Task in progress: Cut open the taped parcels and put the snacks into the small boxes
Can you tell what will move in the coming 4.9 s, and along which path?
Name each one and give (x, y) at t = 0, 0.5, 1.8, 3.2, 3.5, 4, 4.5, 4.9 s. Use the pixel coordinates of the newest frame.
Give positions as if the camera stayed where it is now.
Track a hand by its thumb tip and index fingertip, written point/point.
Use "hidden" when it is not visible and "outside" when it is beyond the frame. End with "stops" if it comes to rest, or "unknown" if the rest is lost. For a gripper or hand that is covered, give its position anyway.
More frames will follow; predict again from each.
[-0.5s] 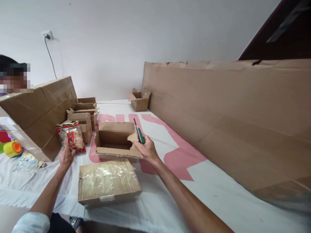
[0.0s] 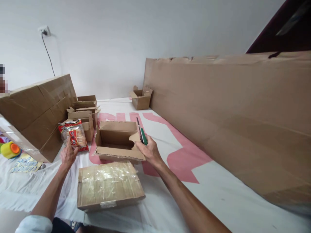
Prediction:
red and clear snack bag: (74, 135) (76, 131) (81, 123) (73, 116) stops
open empty cardboard box: (117, 142) (119, 142) (117, 141) (84, 133) (78, 133) (74, 135) stops
green utility knife: (142, 133) (143, 134) (141, 134) hidden (120, 139) (132, 164) (138, 169) (143, 174)
taped cardboard parcel with white label: (110, 186) (110, 186) (110, 186) (110, 186) (110, 186) (103, 186) (109, 195) (105, 193)
left hand: (78, 145)/(69, 137) (81, 140)/(73, 133) (84, 132)/(79, 125) (82, 146)/(81, 142) (75, 144)/(76, 138) (72, 178)/(75, 168) (84, 187)/(81, 177) (84, 182)/(79, 172)

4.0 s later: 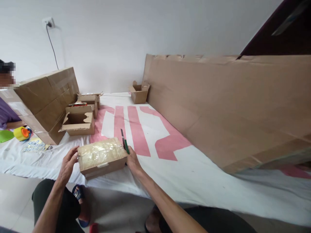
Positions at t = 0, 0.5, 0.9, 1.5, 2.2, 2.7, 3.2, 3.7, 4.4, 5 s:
green utility knife: (125, 144) (130, 147) (134, 149) (137, 151) (124, 154) (105, 157) (104, 155) (96, 149) (136, 145) (159, 156)
taped cardboard parcel with white label: (102, 157) (107, 161) (103, 159) (105, 160) (105, 161) (105, 163) (106, 163) (105, 162) (104, 161) (104, 160)
left hand: (78, 151)/(79, 147) (87, 156)/(85, 151) (87, 153)/(83, 148) (89, 156)/(88, 151) (87, 164)/(90, 155) (87, 167)/(90, 157) (87, 167)/(90, 157) (87, 163)/(90, 153) (85, 160)/(89, 152) (88, 159)/(89, 150)

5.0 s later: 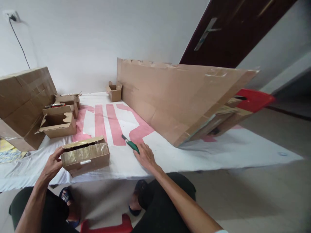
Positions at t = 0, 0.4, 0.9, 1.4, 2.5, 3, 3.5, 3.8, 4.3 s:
taped cardboard parcel with white label: (86, 156) (87, 157) (87, 155) (91, 157) (93, 156) stops
purple packet: hidden (86, 155) (86, 155) (86, 155) (86, 155) (88, 155) (88, 155) (86, 155) (90, 145)
left hand: (70, 158)/(72, 150) (72, 163)/(69, 144) (73, 167)/(69, 142) (77, 172)/(72, 144) (80, 158)/(76, 148) (83, 160)/(78, 146) (83, 160)/(78, 145) (82, 159)/(75, 143) (82, 154)/(76, 138)
right hand: (136, 150)/(133, 145) (113, 152)/(111, 142) (100, 162)/(95, 135) (103, 164)/(97, 140) (109, 147)/(110, 150) (99, 158)/(97, 152) (97, 158)/(96, 152) (96, 157)/(93, 151) (100, 136)/(98, 129)

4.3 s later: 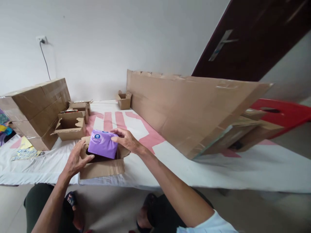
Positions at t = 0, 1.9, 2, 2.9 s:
purple packet: (103, 144) (99, 119) (98, 117) (100, 121)
right hand: (111, 139)/(109, 133) (105, 121)/(105, 119) (105, 118)/(105, 117) (105, 125)/(104, 119)

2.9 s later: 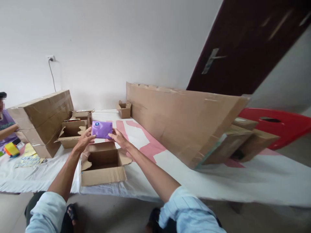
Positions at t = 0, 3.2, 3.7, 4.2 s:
purple packet: (102, 129) (82, 132) stops
left hand: (97, 135)/(96, 127) (83, 136)/(75, 132) (83, 137)/(79, 134) (92, 165)/(91, 156)

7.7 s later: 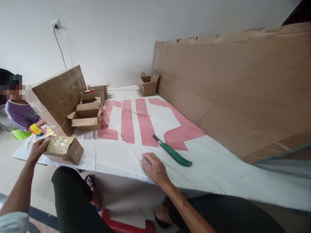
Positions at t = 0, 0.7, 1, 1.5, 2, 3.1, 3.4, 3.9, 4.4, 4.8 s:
green utility knife: (172, 152) (172, 152) (172, 152) (164, 147) (169, 145) (115, 138) (114, 137) (109, 137) (105, 137) (111, 134)
small taped cardboard parcel: (63, 150) (111, 151) stops
left hand: (52, 139)/(52, 141) (88, 145)/(92, 141) (93, 147)/(96, 142) (97, 149)/(97, 142) (97, 151)/(98, 141) (98, 150)/(98, 140) (98, 150)/(98, 140) (99, 152)/(98, 140) (98, 150)/(99, 140) (98, 149)/(97, 139)
right hand: (143, 159)/(140, 157) (132, 161)/(130, 150) (131, 159)/(129, 148) (161, 150)/(159, 145) (169, 147)/(167, 147) (122, 141)/(117, 141) (119, 140)/(115, 140) (115, 140)/(114, 141) (104, 137)/(112, 139) (109, 135)/(116, 134)

